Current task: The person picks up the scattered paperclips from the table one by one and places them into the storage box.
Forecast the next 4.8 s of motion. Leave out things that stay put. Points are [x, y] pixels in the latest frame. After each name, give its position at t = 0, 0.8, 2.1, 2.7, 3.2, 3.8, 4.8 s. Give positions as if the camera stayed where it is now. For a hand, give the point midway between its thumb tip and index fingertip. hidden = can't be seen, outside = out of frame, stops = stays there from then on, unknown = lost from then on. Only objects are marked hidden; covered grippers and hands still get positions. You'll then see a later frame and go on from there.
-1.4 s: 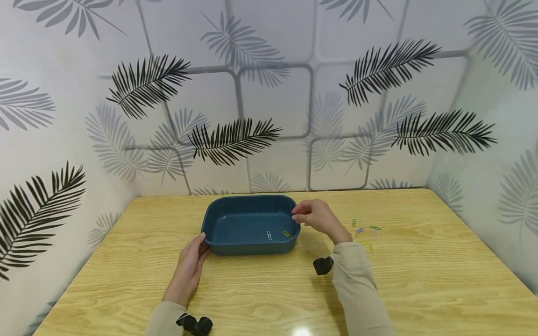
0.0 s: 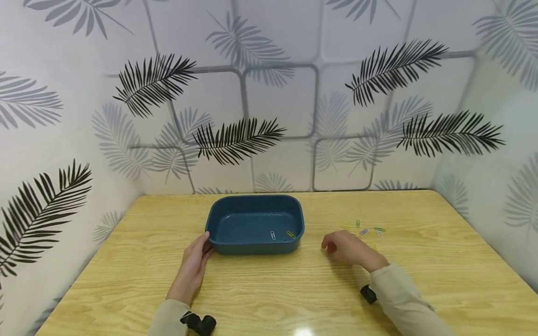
pale pink paperclip: hidden hidden [321, 215] [309, 213] [294, 209] [283, 218] [281, 224]
right hand: [322, 247] [330, 247] [317, 211] [306, 209] [294, 208] [283, 213] [282, 218]

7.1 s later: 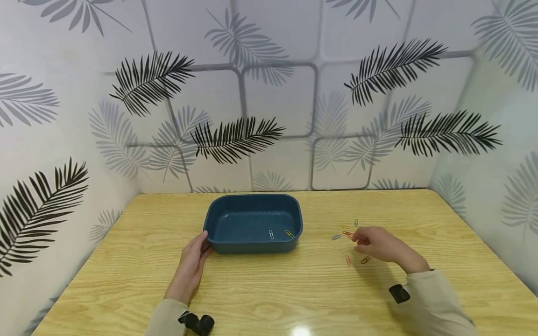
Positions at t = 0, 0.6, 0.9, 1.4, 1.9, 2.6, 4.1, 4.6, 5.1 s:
dark red paperclip: [365, 260] [365, 260] hidden hidden hidden [345, 231] [289, 214] hidden hidden
right hand: [346, 240] [356, 252] [356, 250] [355, 250] [355, 248] [341, 227] [287, 211] stops

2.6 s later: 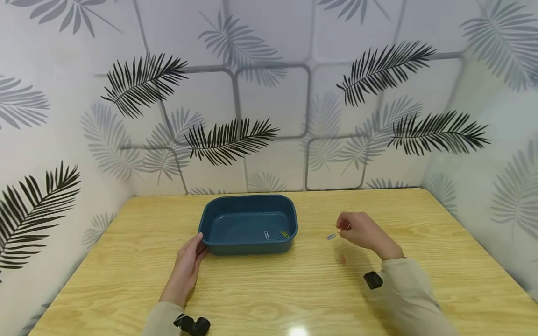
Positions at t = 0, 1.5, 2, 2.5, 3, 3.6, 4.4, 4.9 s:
dark red paperclip: [339, 231] [283, 214] hidden hidden hidden hidden hidden hidden
right hand: [335, 226] [282, 212] [280, 212] [280, 212] [285, 213] [312, 219] [335, 248] [339, 252]

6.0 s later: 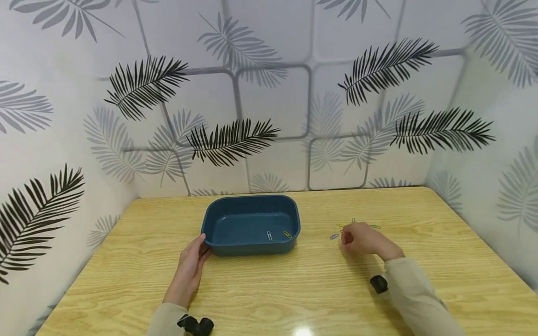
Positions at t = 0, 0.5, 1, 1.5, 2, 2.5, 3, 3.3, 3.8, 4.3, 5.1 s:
bright pink paperclip: [343, 245] [336, 228] [313, 210] [289, 215] [282, 223] [281, 224] [281, 225] hidden hidden hidden hidden
right hand: [339, 240] [330, 217] [310, 202] [288, 205] [280, 214] [280, 214] [279, 215] [278, 215] [283, 217] [313, 223] [360, 233]

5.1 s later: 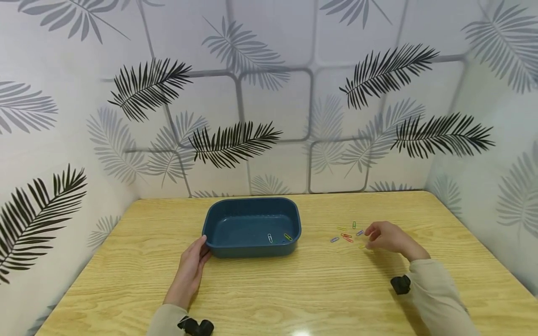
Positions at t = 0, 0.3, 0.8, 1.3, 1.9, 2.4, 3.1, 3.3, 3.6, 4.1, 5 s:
yellow paperclip: [371, 250] [371, 250] [371, 250] [371, 250] [370, 247] [371, 246] [370, 247] [370, 246] [368, 244] [351, 232] [306, 220]
right hand: [360, 235] [363, 239] [363, 242] [363, 242] [365, 240] [365, 241] [365, 242] [365, 241] [365, 238] [345, 227] [304, 210]

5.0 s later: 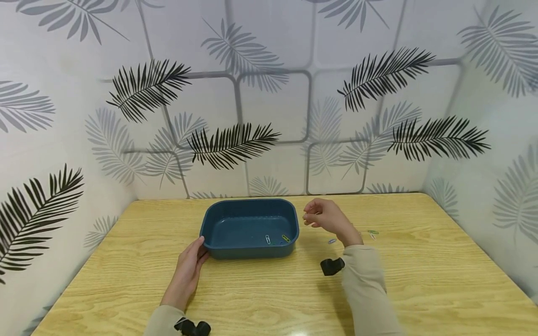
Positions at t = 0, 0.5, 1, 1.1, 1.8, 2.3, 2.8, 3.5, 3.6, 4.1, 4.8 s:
yellow paperclip: [304, 221] [279, 225] [277, 226] [278, 226] hidden hidden hidden hidden hidden hidden hidden
right hand: [303, 211] [280, 218] [279, 219] [279, 219] [280, 220] [281, 220] [288, 223] [334, 224] [339, 226] [340, 234] [342, 239]

